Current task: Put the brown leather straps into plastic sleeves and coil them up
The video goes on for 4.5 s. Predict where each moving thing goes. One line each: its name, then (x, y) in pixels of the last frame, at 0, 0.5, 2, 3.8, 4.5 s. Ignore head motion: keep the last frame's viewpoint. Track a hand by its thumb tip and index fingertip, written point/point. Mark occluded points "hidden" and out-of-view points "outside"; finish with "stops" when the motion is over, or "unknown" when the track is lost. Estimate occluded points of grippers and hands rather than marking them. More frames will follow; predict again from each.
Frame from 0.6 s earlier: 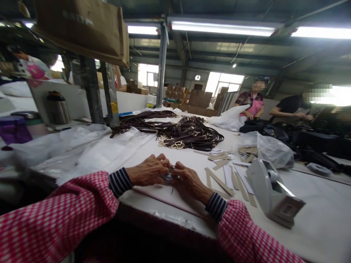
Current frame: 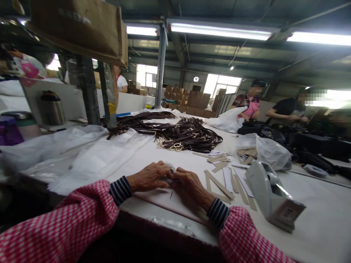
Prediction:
coiled brown strap in plastic sleeve: (169, 173) (170, 173) (172, 172) (177, 168) (176, 167)
beige cardboard strip: hidden hidden hidden (207, 174) (190, 174)
left hand: (169, 186)/(172, 181) (171, 183)/(171, 183) (172, 184)/(171, 183) (176, 158)/(177, 160) (176, 157)/(178, 159)
right hand: (175, 184)/(173, 184) (177, 172)/(177, 175) (176, 185)/(175, 180) (203, 179)/(209, 183) (195, 177)/(196, 182)

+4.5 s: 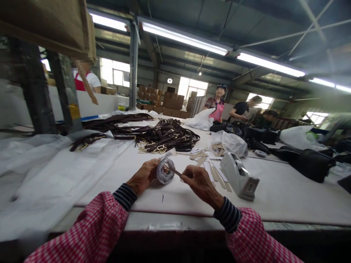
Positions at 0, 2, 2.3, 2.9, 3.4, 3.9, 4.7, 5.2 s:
beige cardboard strip: (179, 174) (173, 173) (171, 176) (170, 168) (171, 169) (172, 168) (175, 167) (172, 169)
right hand: (183, 176)/(185, 180) (174, 174)/(175, 180) (175, 179)/(176, 182) (169, 170)/(169, 161) (171, 169)/(171, 165) (171, 167)/(172, 165) (181, 171)/(179, 173) (170, 170)/(169, 172)

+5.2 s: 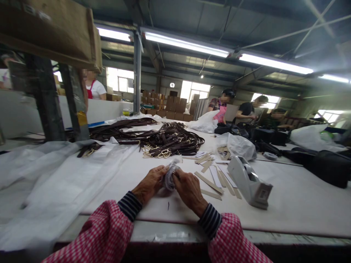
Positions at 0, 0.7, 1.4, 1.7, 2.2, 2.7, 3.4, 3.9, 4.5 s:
coiled brown strap in plastic sleeve: (171, 178) (170, 173) (171, 174) (166, 177) (166, 178) (166, 182) (166, 180) (165, 179) (164, 176)
beige cardboard strip: (177, 174) (172, 178) (171, 186) (170, 186) (169, 186) (168, 185) hidden hidden hidden
left hand: (172, 168)/(171, 172) (174, 169)/(168, 176) (173, 176)/(167, 179) (172, 186)/(170, 188) (170, 185)/(168, 188) (169, 180)/(170, 179) (169, 179)/(170, 179) (169, 189)/(169, 188) (168, 187)/(170, 186)
right hand: (175, 176)/(175, 178) (174, 178)/(172, 183) (175, 188)/(171, 193) (172, 193)/(168, 192) (173, 193)/(169, 195) (173, 189)/(171, 192) (166, 185)/(169, 186) (169, 184)/(169, 185) (170, 185)/(160, 184)

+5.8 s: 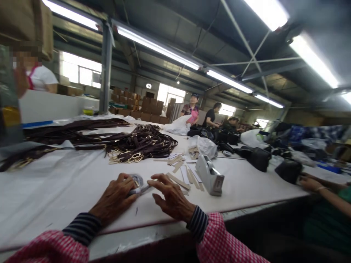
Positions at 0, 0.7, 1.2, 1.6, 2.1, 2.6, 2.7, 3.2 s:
coiled brown strap in plastic sleeve: (137, 184) (134, 177) (132, 176) stops
piece of clear tape: hidden hidden hidden (222, 182) (186, 182) (138, 171) (136, 173) (136, 174)
left hand: (139, 191)/(137, 192) (137, 182)/(134, 183) (134, 179)/(132, 180) (135, 174)/(131, 179) (134, 173)/(130, 181) (135, 173)/(128, 180) stops
right hand: (158, 195)/(150, 182) (222, 172)/(222, 177) (224, 172)/(226, 176) (221, 180)/(225, 185) (186, 186)/(190, 192) (135, 171)/(142, 177) (133, 172)/(141, 178) (134, 174)/(141, 181)

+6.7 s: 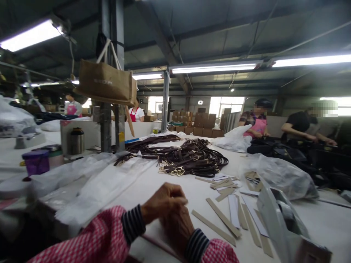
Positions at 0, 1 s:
left hand: (184, 198)/(182, 203) (168, 192)/(162, 202)
right hand: (163, 214)/(163, 220) (174, 198)/(171, 200)

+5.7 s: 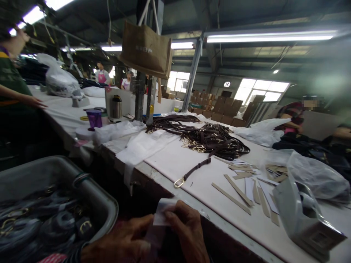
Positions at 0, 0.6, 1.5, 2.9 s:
short brown leather strap with gold clasp: (195, 169) (195, 169) (191, 174) (174, 175)
small translucent plastic sleeve: (161, 221) (165, 204) (166, 204) (160, 202)
left hand: (155, 247)/(167, 224) (169, 205)/(168, 206) (166, 193)/(165, 206) (160, 200)/(162, 205)
right hand: (166, 212)/(163, 216) (171, 203)/(167, 202) (192, 164)/(194, 169) (180, 160)/(192, 158)

